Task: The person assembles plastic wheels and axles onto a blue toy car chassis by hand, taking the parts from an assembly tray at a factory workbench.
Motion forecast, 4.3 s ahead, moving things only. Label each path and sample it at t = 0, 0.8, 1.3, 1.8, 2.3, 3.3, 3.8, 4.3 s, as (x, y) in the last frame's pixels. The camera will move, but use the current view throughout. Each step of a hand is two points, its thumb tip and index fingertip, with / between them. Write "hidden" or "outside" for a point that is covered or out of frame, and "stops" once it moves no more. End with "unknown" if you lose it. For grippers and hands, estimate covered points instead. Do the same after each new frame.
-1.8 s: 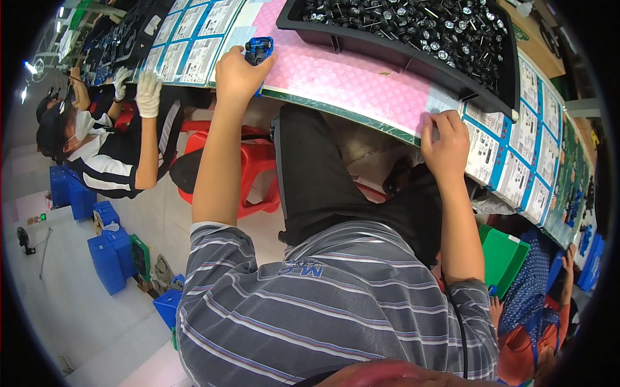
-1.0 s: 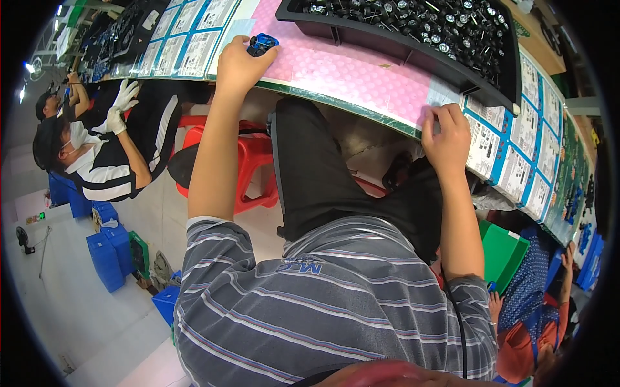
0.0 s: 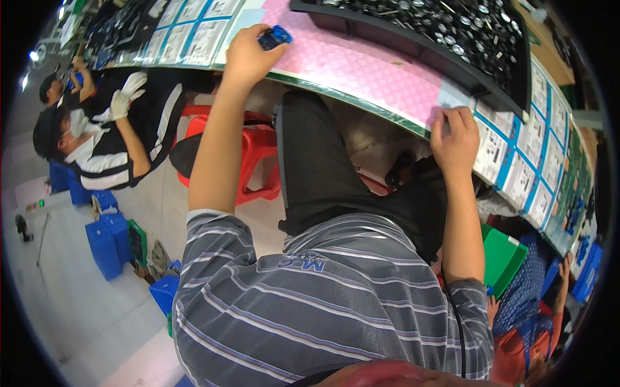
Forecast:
blue toy car chassis: (273, 38) (208, 34) (195, 30) (195, 30) hidden hidden hidden hidden
blue toy car chassis: hidden hidden hidden (582, 229) (574, 225) (438, 146) (420, 140) (440, 143)
left hand: (290, 46)/(269, 28) (220, 42)/(198, 44) (239, 33)/(212, 25) (361, 84)/(358, 71) (362, 85)/(360, 74) (411, 146)/(414, 126) (408, 138)/(414, 120) (410, 137)/(415, 120)
right hand: (443, 115)/(446, 114) (446, 116)/(448, 115) (447, 122)/(451, 119) (475, 157)/(479, 157) (570, 220)/(574, 229) (494, 64)/(494, 50) (492, 70)/(502, 71) (504, 82)/(503, 76)

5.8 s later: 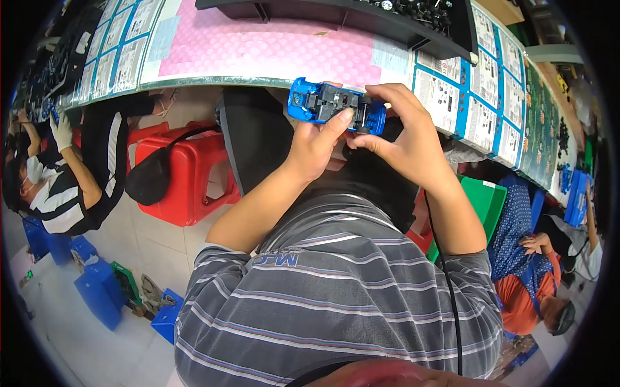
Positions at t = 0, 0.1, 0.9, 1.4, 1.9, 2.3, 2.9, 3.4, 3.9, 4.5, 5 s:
blue toy car chassis: (336, 106) (333, 107) (337, 108) (353, 110) (357, 108) (353, 65) (348, 66) stops
axle with black wheels: (365, 113) (357, 115) (349, 117) (363, 100) (375, 85) (384, 75) (371, 72) stops
axle with black wheels: hidden hidden hidden (366, 100) (347, 108) (387, 95) (378, 103) (367, 111) (370, 123) (367, 121) (360, 119)
left hand: (347, 110)/(341, 88) (338, 111)/(335, 87) (325, 108)/(329, 85) (362, 126)/(366, 117) (376, 133)/(374, 113) (376, 82)/(349, 60) (378, 133)/(377, 109) (367, 138)/(367, 122) (365, 147)/(372, 135) (359, 147)/(366, 129) (357, 140)/(359, 124)
right hand: (360, 142)/(371, 92) (375, 119)/(386, 73) outside (373, 127)/(385, 108) (355, 125)/(363, 95) (386, 103)/(397, 85) (385, 127)/(388, 114) (377, 137)/(381, 125) (374, 149)/(380, 139) (369, 146)/(374, 139) (363, 143)/(369, 108)

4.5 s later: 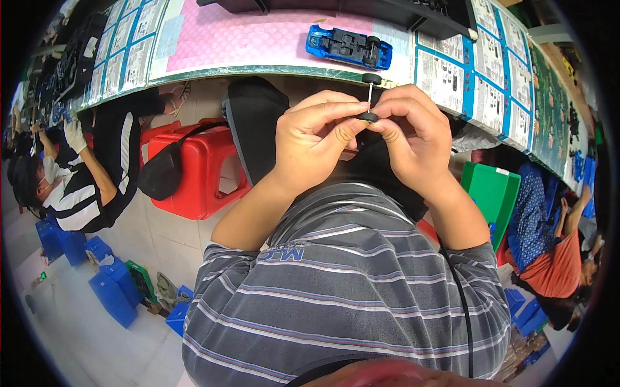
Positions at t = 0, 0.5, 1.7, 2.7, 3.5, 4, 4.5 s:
blue toy car chassis: (349, 47) (349, 47) (342, 47) (323, 106) (307, 91) (172, 61) (117, 67)
axle with black wheels: (372, 51) (372, 51) hidden hidden (342, 100) (195, 62) hidden
axle with black wheels: (370, 97) (363, 96) (334, 41) (310, 93) (286, 82) (160, 61) hidden
left hand: (365, 123)/(370, 105) (363, 117)/(364, 102) (324, 82)/(308, 58) (331, 112)/(338, 83) (320, 100)/(316, 68) (173, 66)/(174, 59) (106, 71)/(112, 69)
right hand: (374, 123)/(379, 115) (368, 119)/(371, 85) (354, 67)/(360, 30) (341, 144)/(318, 69) (343, 126)/(349, 70) (401, 50)/(404, 44) (387, 50)/(391, 42)

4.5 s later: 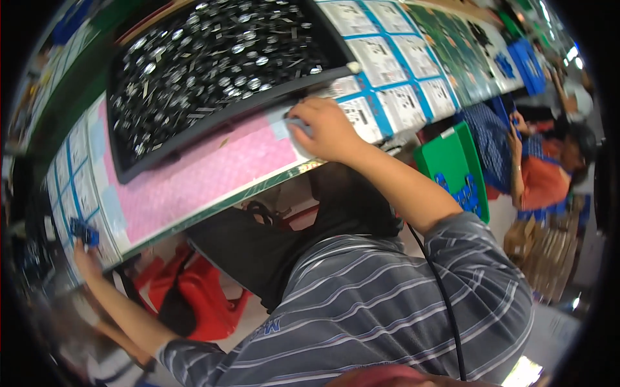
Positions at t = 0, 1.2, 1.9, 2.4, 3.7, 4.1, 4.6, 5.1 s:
blue toy car chassis: (84, 232) (99, 225) hidden hidden hidden hidden hidden hidden
blue toy car chassis: hidden hidden (471, 73) (363, 149) (289, 182) (286, 184) (277, 179) (284, 190)
axle with black wheels: hidden hidden hidden hidden (313, 174) (308, 174) (299, 167) hidden
axle with black wheels: hidden hidden hidden hidden hidden (309, 46) (317, 79) (272, 199)
left hand: (77, 238)/(81, 234) (177, 193)/(172, 183) (180, 200)/(174, 187) (350, 178)/(336, 155) (312, 188)/(289, 163) (306, 191)/(281, 166) (299, 185)/(283, 170) (317, 196)/(294, 172)
right hand: (297, 127)/(296, 118) (294, 131)/(297, 126) (470, 82)/(480, 69) (388, 155)/(390, 113) (325, 197)/(308, 153) (315, 54)/(314, 35) (317, 84)/(316, 71) (289, 209)/(268, 183)

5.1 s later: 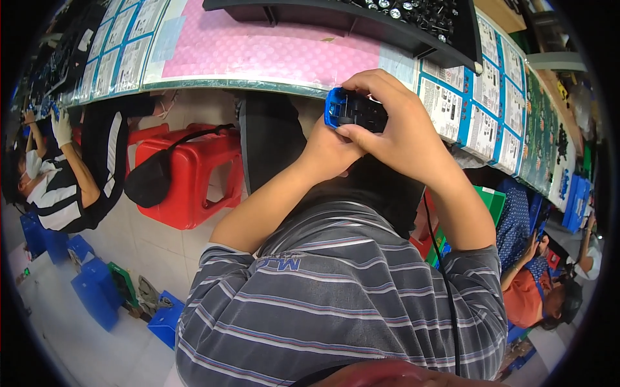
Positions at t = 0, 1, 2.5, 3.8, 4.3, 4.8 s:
blue toy car chassis: (356, 110) (355, 120) (354, 133) (160, 56) (153, 50) (123, 52)
left hand: (378, 138)/(371, 104) (374, 152)/(367, 118) (358, 133)/(370, 133) (150, 51)/(150, 58) (167, 59)/(147, 67) (134, 60)/(109, 76)
right hand: (354, 128)/(354, 90) (343, 144)/(347, 97) (362, 122)/(360, 114) (444, 83)/(447, 84) stops

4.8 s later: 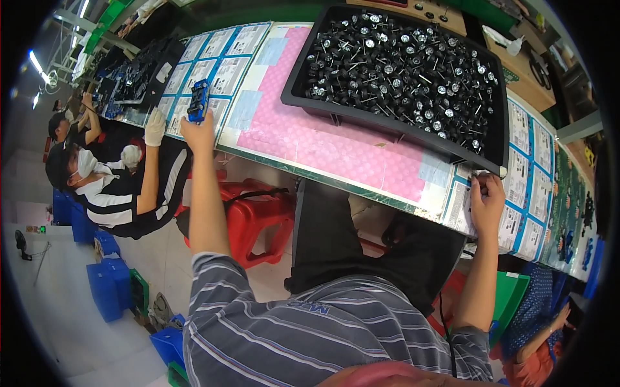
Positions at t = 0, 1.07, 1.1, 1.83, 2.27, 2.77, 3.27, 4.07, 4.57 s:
blue toy car chassis: hidden (569, 253) (569, 253) (569, 253) (569, 253) (569, 253) (566, 238) (405, 208) (402, 218)
left hand: (209, 113)/(183, 118) (303, 134)/(297, 126) (303, 134)/(297, 126) (307, 138)/(302, 130) (303, 136)/(298, 128) (289, 133)/(286, 124) (285, 134)/(279, 125) (409, 209)/(413, 195) (408, 217)/(412, 201)
right hand: (476, 180)/(478, 180) (473, 176)/(475, 178) (473, 176)/(475, 177) (475, 176)/(478, 179) (473, 178)/(476, 176) (483, 185)/(487, 182) (565, 248)/(575, 233) (486, 122)/(483, 118) (480, 136)/(478, 131)

